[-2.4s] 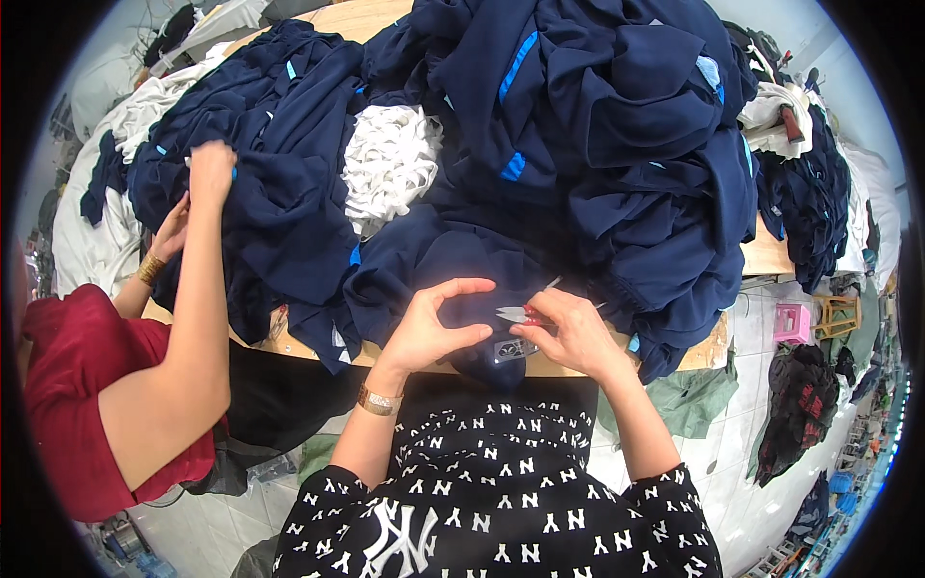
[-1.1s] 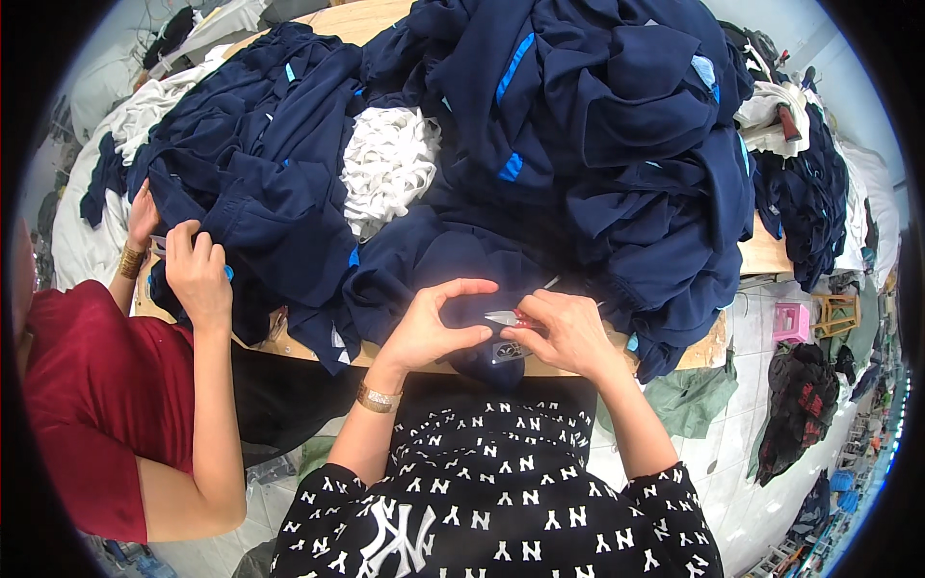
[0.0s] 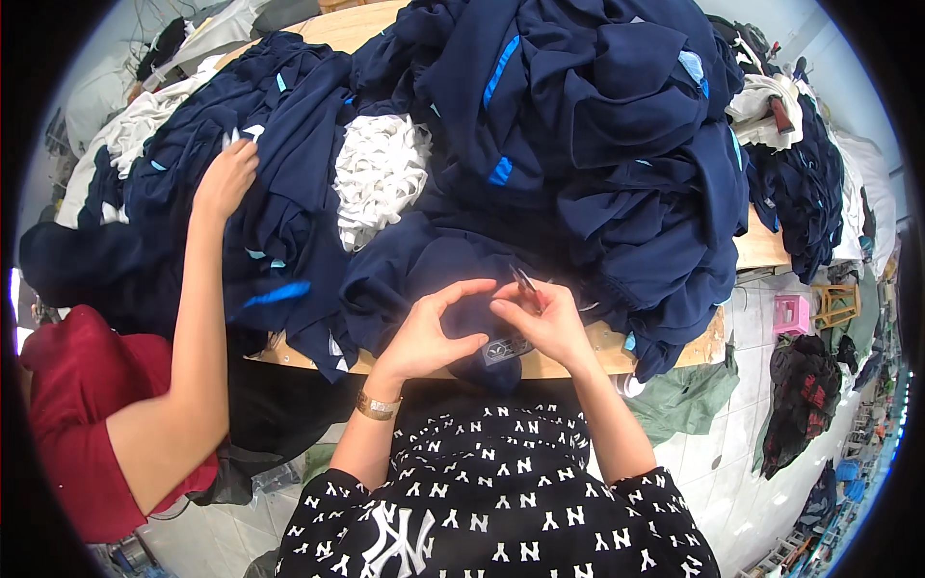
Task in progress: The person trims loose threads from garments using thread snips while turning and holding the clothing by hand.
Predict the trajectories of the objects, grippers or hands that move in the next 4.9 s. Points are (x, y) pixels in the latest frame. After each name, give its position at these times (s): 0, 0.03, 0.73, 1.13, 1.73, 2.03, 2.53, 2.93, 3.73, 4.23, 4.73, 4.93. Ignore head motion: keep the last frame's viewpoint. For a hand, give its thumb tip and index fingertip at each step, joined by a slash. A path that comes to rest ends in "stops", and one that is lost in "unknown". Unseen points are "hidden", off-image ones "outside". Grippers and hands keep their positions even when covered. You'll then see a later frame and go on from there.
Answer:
red thread snips: (526, 286) (529, 285) (605, 244) (579, 248) (533, 262) (467, 274) (519, 256) (527, 256) (534, 265) (480, 285) stops
navy garment with blue trim: (455, 289) (455, 289) (463, 294) (444, 303) (442, 303) (432, 310) (452, 299) (459, 293) (458, 294) (454, 300) stops
left hand: (487, 343)/(492, 287) (487, 343)/(492, 287) (407, 315)/(394, 288) (342, 294)/(378, 289) (369, 293)/(368, 278) (391, 296)/(403, 272) (438, 306)/(427, 268) (458, 308)/(442, 265) (450, 289)/(435, 279) (456, 312)/(452, 305) (459, 315)/(456, 301) (459, 315)/(458, 299)
right hand: (503, 299)/(502, 295) (505, 294)/(505, 292) (574, 243)/(574, 256) (553, 245)/(562, 254) (504, 262)/(513, 247) (441, 287)/(446, 257) (491, 264)/(503, 278) (491, 263)/(502, 283) (526, 281)/(510, 275) (474, 302)/(504, 288) stops

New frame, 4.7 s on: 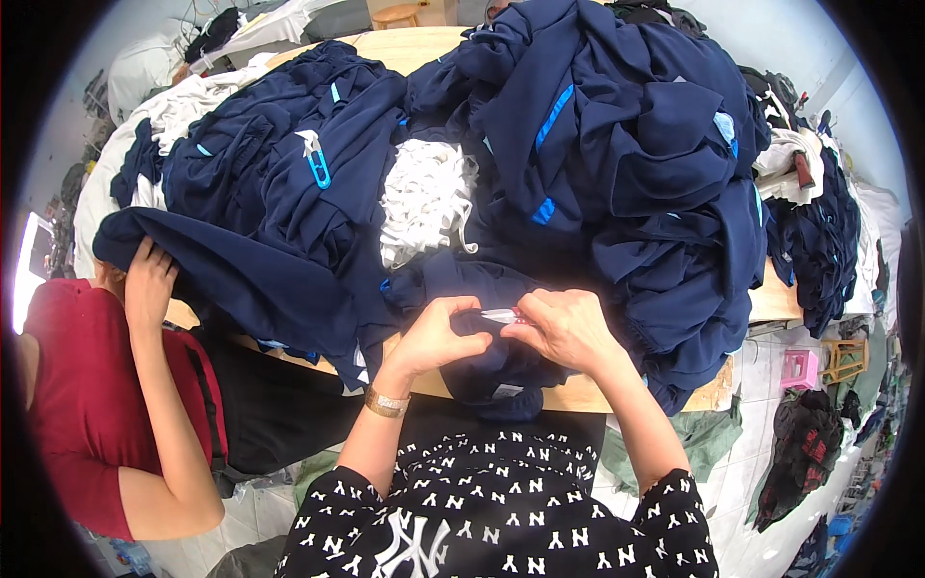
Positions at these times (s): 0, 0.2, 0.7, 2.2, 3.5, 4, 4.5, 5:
red thread snips: (509, 316) (511, 314) (534, 308) (532, 321) (591, 326) (554, 304) (596, 292) (605, 319)
left hand: (490, 340)/(488, 326) (490, 340)/(489, 325) (486, 332)/(489, 316) (500, 332)/(492, 323) (469, 308)/(454, 293) (486, 339)/(488, 319) (499, 360)/(467, 326) (426, 298)/(436, 301)
right hand: (504, 333)/(534, 318) (507, 328)/(533, 315) (503, 322)/(516, 314) (522, 329)/(543, 331) (565, 328)/(591, 328) (535, 327)/(554, 295) (566, 302)/(584, 293) (571, 313)/(592, 314)

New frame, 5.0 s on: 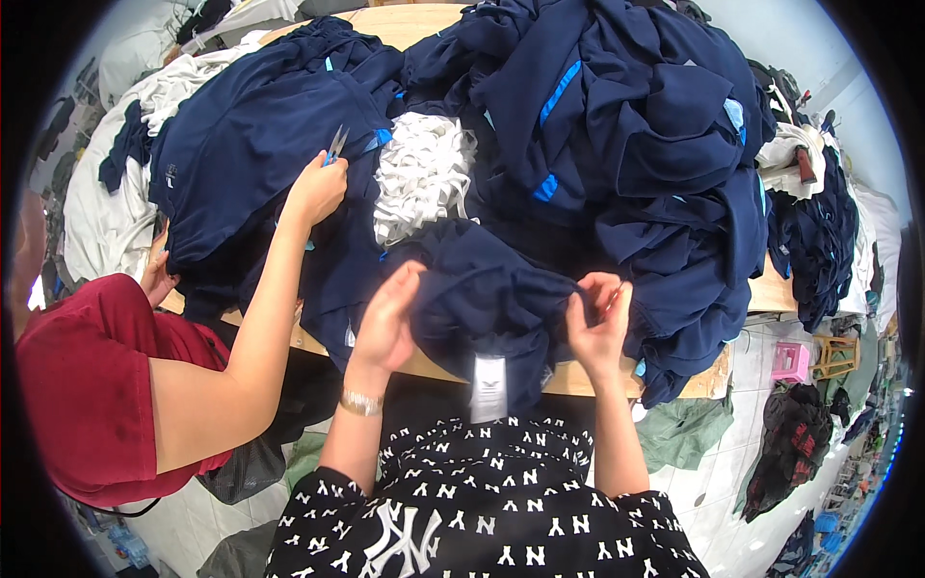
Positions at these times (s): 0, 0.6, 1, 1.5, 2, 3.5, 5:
red thread snips: (607, 301) (598, 369) (575, 352) (547, 322) (540, 313) (574, 290) (584, 289)
left hand: (420, 275)/(430, 279) (459, 295)/(519, 318) (474, 293)/(501, 303) (472, 300)/(500, 303) (460, 288)/(498, 295) (465, 291)/(493, 303) (481, 295)/(497, 296)
right hand: (572, 294)/(593, 295) (575, 339)/(591, 357) (544, 350)/(563, 341) (518, 316)/(546, 315) (530, 324)/(544, 327) (553, 302)/(567, 309) (544, 303)/(564, 307)

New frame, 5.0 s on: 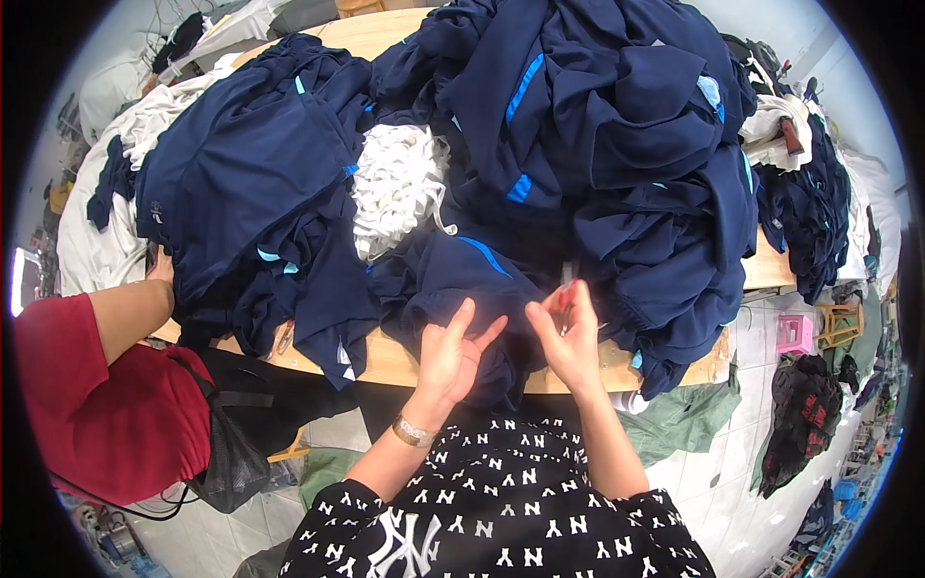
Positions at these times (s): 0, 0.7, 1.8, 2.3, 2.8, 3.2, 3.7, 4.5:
red thread snips: (568, 289) (514, 327) (535, 268) (475, 300) (520, 278) (525, 282) (489, 271) (476, 243)
navy garment with blue trim: (474, 306) (476, 305) (461, 308) (449, 322) (462, 322) (468, 320) (468, 325) (472, 330)
left hand: (465, 304)/(481, 303) (468, 303)/(487, 302) (486, 366)/(486, 335) (420, 341)/(421, 337) (433, 299)/(417, 284) (472, 305)/(452, 285) (475, 313)/(463, 289) (455, 273)/(447, 265)
right hand: (529, 307)/(549, 308) (506, 340)/(532, 343) (522, 279)/(533, 279) (471, 306)/(470, 274) (499, 287)/(509, 296) (504, 291)/(515, 302) (474, 290)/(477, 276) (461, 260)/(471, 258)

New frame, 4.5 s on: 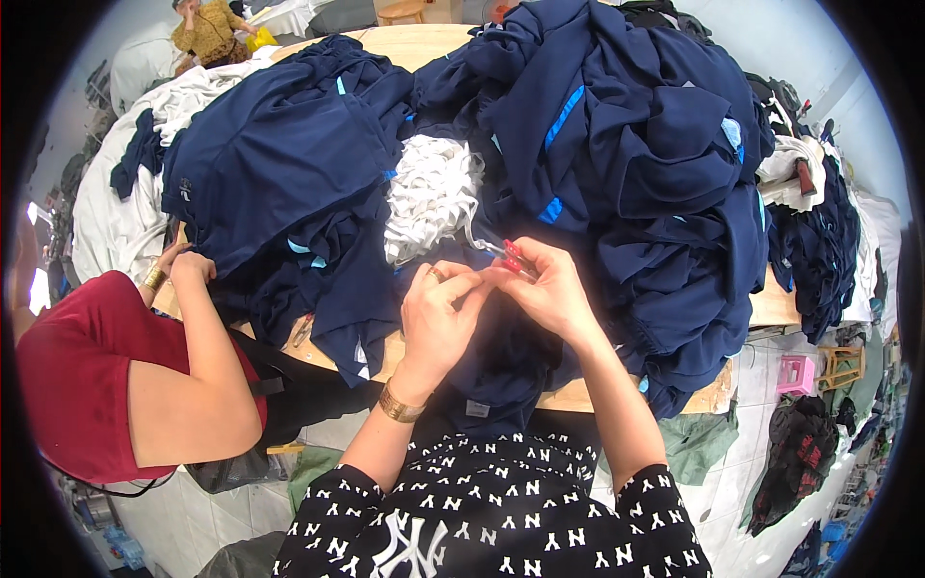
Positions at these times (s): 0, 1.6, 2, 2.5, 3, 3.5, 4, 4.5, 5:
red thread snips: (506, 257) (512, 296) (517, 300) (501, 291) (503, 289) (504, 290) (487, 260) (551, 280) (555, 311)
left hand: (483, 283)/(476, 275) (473, 287)/(469, 293) (475, 283)/(475, 293) (460, 272)/(468, 282) (455, 267)/(466, 274) (464, 271)/(474, 279) (399, 276)/(428, 275) (487, 312)/(475, 307) (490, 305)/(490, 311)
right hand: (491, 272)/(499, 271) (504, 311)/(543, 300) (508, 313)/(546, 305) (495, 306)/(534, 297) (497, 304)/(532, 293) (498, 306)/(531, 290) (472, 289)/(504, 264) (519, 288)/(539, 276) (518, 314)/(539, 302)

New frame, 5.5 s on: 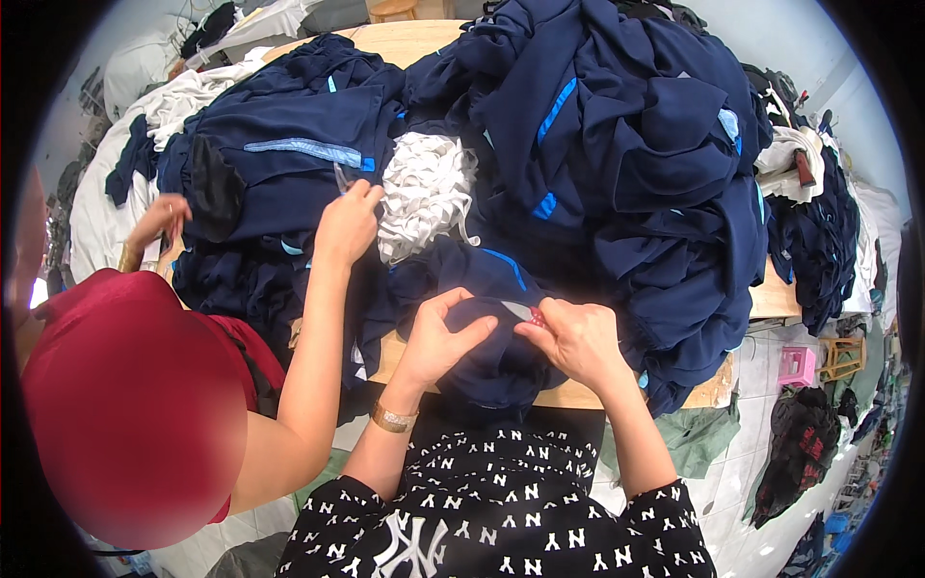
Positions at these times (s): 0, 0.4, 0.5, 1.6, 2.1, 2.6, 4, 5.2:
red thread snips: (529, 315) (522, 321) (524, 321) (545, 270) (514, 282) (543, 279) (523, 322) (533, 281)
navy garment with blue trim: (488, 327) (490, 330) (490, 329) (484, 319) (461, 335) (475, 327) (478, 323) (486, 326)
left hand: (492, 324)/(490, 315) (496, 329)/(491, 320) (499, 329)/(492, 320) outside/(95, 470) (389, 156)/(385, 148) (403, 450)/(389, 395) (450, 316)/(470, 291) (476, 333)/(476, 312)
right hand: (515, 331)/(554, 326) (512, 338)/(552, 330) (514, 337)/(554, 330) (519, 290)/(540, 276) (509, 302)/(531, 292) (519, 298)/(540, 288) (477, 363)/(510, 311) (502, 303)/(515, 291)

